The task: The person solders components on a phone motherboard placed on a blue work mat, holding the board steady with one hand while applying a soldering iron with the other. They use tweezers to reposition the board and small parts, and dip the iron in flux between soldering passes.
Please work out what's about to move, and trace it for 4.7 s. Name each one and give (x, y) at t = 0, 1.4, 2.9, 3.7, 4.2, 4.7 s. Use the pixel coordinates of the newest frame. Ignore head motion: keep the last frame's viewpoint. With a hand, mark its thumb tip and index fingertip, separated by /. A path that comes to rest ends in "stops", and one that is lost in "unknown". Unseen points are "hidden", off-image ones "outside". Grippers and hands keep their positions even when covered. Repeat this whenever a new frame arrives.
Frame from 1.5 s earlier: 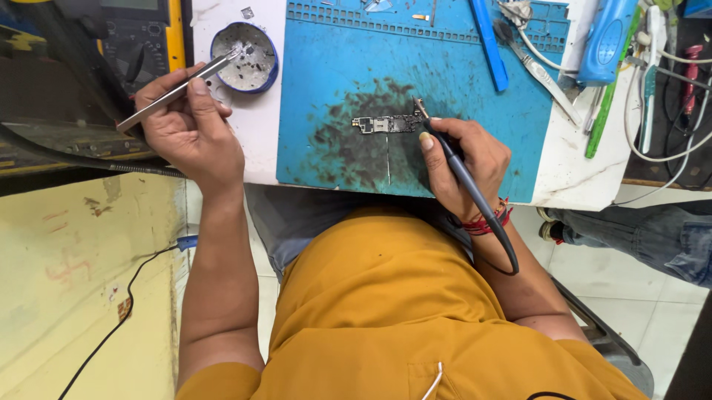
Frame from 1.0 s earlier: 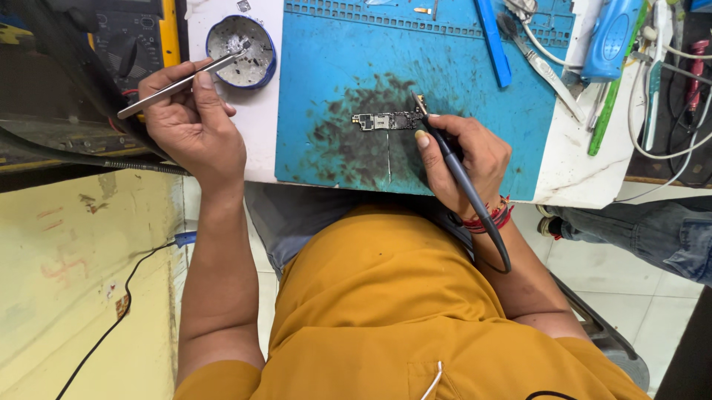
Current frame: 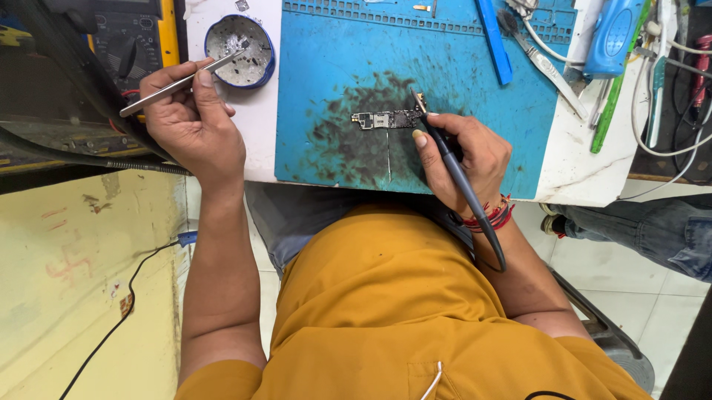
metal tweezers: (180, 84) (337, 105) (354, 112) stops
grey corded soldering iron: (458, 173) (483, 167) (481, 172) stops
left hand: (201, 68)/(189, 66) (360, 107)/(349, 98) (377, 113)/(370, 106) stops
right hand: (420, 131)/(436, 118) (435, 130)/(441, 124) (434, 135)/(439, 132) stops

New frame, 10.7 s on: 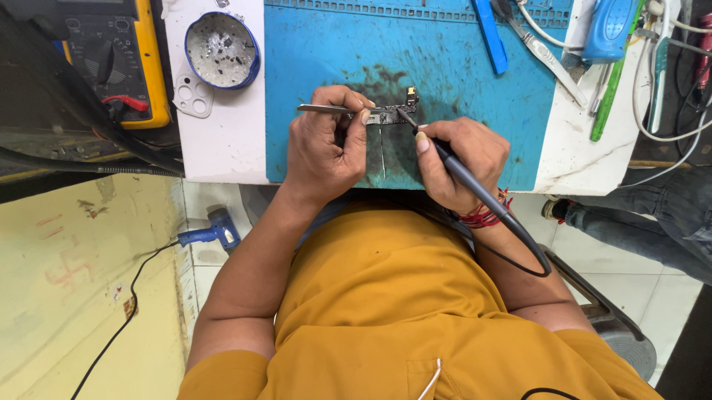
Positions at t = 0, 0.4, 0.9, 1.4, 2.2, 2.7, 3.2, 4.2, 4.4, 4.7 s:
grey corded soldering iron: (462, 173) (460, 173) (460, 174) (462, 173) (458, 173) (459, 173) (460, 169) (424, 164) (430, 155) (426, 151)
phone motherboard: (383, 116) (382, 115) (383, 115) (383, 115) (384, 115) (384, 115) (385, 114) (380, 109) (381, 110) (385, 98)
right hand: (422, 134)/(426, 134) (422, 134)/(425, 134) (424, 133)/(427, 133) (423, 134)/(427, 134) (420, 135)/(424, 134) (419, 134)/(423, 132) (421, 129)/(426, 117) (407, 136)/(405, 112) (414, 129)/(414, 103) (407, 124)/(413, 97)

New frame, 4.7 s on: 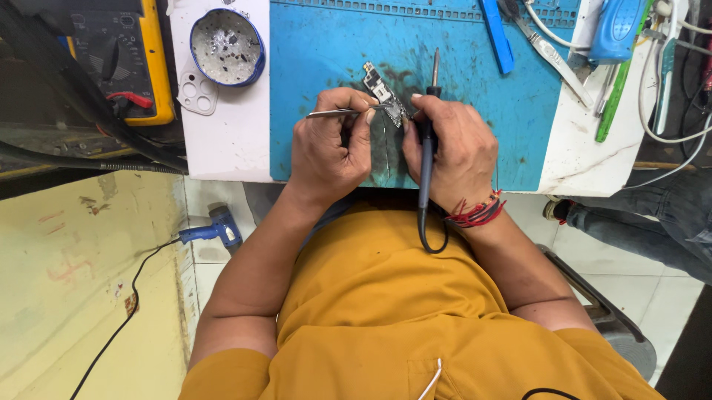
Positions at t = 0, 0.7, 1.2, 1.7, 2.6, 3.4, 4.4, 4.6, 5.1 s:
grey corded soldering iron: (428, 151) (431, 161) (459, 145) (477, 165) (467, 164) stops
left hand: (368, 110)/(358, 105) (363, 103)/(352, 97) stops
right hand: (409, 124)/(415, 96) (408, 129)/(411, 105) (431, 119)/(453, 92) (435, 130)/(438, 125) (427, 128)/(431, 124) stops

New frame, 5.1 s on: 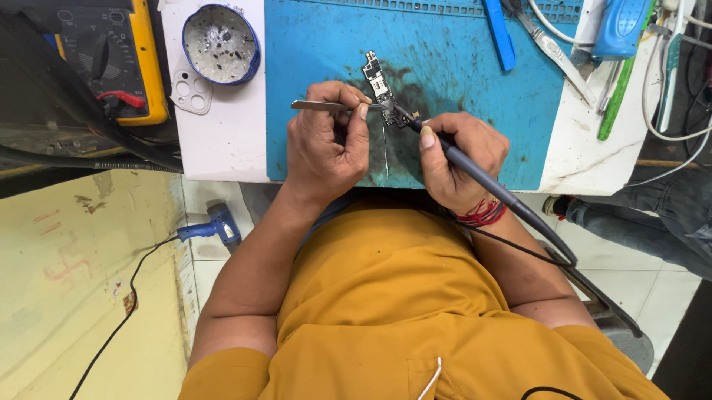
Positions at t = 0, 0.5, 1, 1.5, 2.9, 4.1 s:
metal tweezers: (336, 107) (337, 107) (337, 107) (336, 108) (335, 109) (318, 123)
grey corded soldering iron: (468, 166) (467, 166) (467, 165) (467, 166) (462, 169) (449, 149)
left hand: (361, 105)/(351, 100) (361, 106)/(352, 100) (361, 105)/(352, 100) (360, 107)/(351, 99) (361, 108)/(349, 101) (341, 124)/(333, 114)
right hand: (428, 128)/(432, 128) (429, 127)/(433, 128) (429, 127)/(434, 129) (428, 127)/(432, 128) (425, 129)/(431, 128) (421, 118)/(442, 98)

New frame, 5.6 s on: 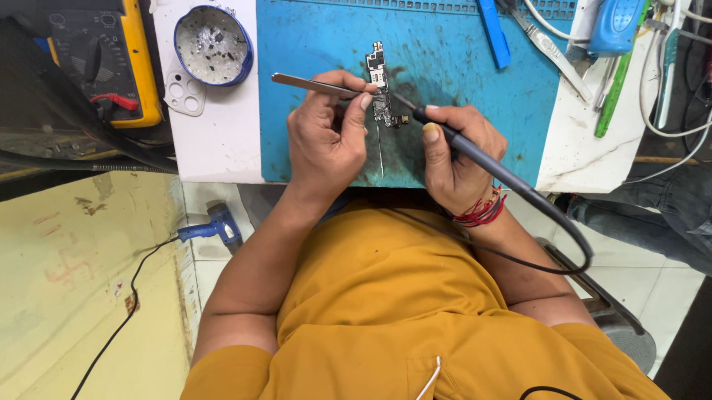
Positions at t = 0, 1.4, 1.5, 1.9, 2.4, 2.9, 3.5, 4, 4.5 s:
grey corded soldering iron: (476, 153) (466, 157) stops
right hand: (426, 120)/(432, 110) (420, 123)/(423, 120) stops

